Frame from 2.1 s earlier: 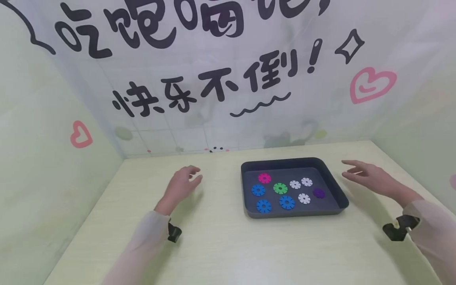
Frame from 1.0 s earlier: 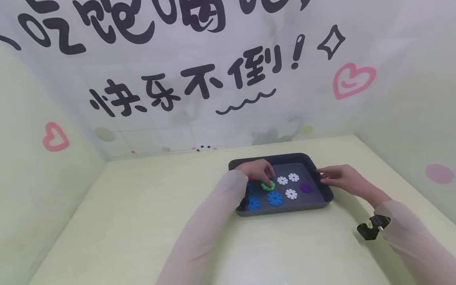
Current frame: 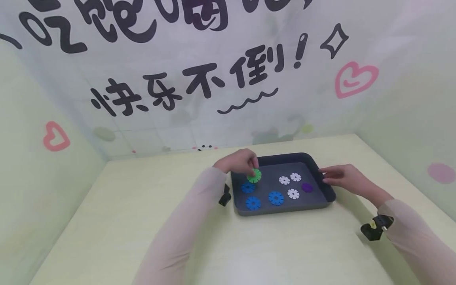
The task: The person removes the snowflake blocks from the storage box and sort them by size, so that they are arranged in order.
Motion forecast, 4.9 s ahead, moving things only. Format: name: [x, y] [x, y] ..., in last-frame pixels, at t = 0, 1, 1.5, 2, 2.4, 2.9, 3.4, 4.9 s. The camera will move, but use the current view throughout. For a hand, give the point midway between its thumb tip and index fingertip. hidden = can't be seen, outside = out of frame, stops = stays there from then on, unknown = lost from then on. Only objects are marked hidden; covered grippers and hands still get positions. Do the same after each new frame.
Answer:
green snowflake block: [254, 176] [221, 190] stops
blue snowflake block: [276, 198] [276, 198] [276, 198] [276, 198] [276, 198] [276, 198] [278, 199] [235, 181]
left hand: [257, 174] [223, 189] [222, 190] [222, 187] [238, 176] [277, 183] [282, 198] [236, 179]

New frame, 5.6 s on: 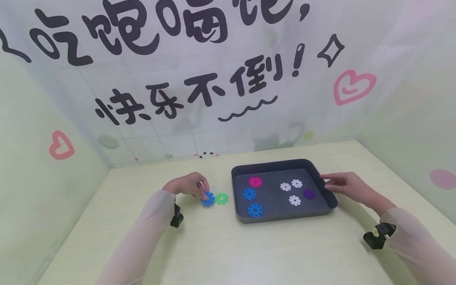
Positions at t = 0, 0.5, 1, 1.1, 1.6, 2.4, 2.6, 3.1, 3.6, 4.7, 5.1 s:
blue snowflake block: [255, 211] [255, 211] [255, 211] [255, 211] [255, 211] [255, 211] [255, 211] [257, 211] [255, 207] [191, 199] [190, 202]
left hand: [207, 197] [208, 197] [207, 198] [207, 198] [210, 191] [257, 197] [260, 203] [259, 212] [258, 206] [192, 198] [191, 200]

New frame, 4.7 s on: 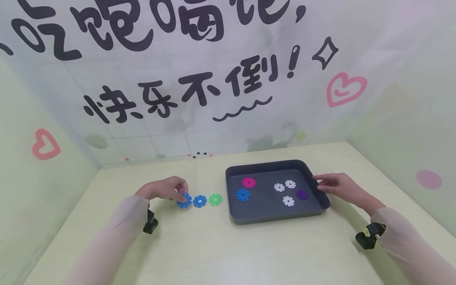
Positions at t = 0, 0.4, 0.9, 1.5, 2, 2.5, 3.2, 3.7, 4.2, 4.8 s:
left hand: [185, 199] [185, 201] [186, 203] [188, 201] [222, 197] [249, 188] [249, 192] [247, 196] stops

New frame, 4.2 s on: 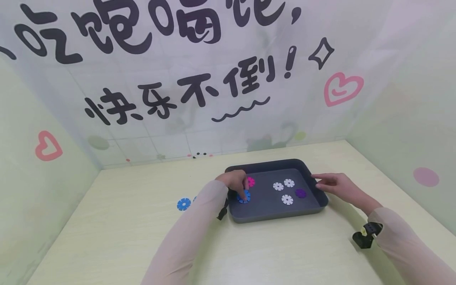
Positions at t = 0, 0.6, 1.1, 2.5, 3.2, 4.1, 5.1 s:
blue snowflake block: [244, 196] [243, 198] [228, 189] [167, 207] stops
left hand: [247, 196] [247, 195] [229, 187] [168, 205] [171, 199] [234, 184] [253, 180]

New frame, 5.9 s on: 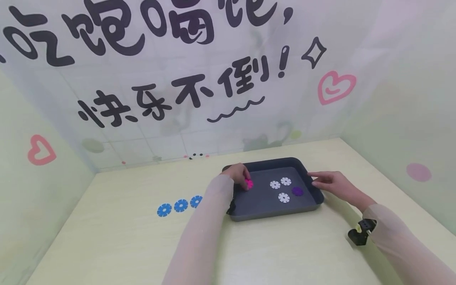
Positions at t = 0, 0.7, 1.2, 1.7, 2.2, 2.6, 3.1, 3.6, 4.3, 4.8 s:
pink snowflake block: [247, 184] [247, 184] [243, 186] [230, 181] [199, 182] [167, 188] [144, 209] [145, 211] stops
left hand: [250, 185] [248, 187] [244, 183] [229, 178] [198, 181] [166, 187] [145, 207] [144, 212] [146, 207] [181, 196]

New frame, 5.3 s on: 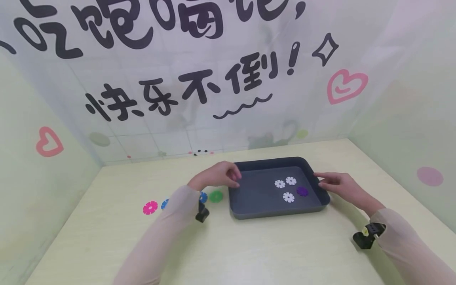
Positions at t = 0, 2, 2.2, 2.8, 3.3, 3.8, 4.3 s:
small white snowflake block: [279, 184] [279, 183] [279, 182] [257, 172] [208, 172] [160, 186] [137, 206]
left hand: [239, 184] [281, 185] [280, 183] [257, 171] [208, 171] [160, 187] [136, 206]

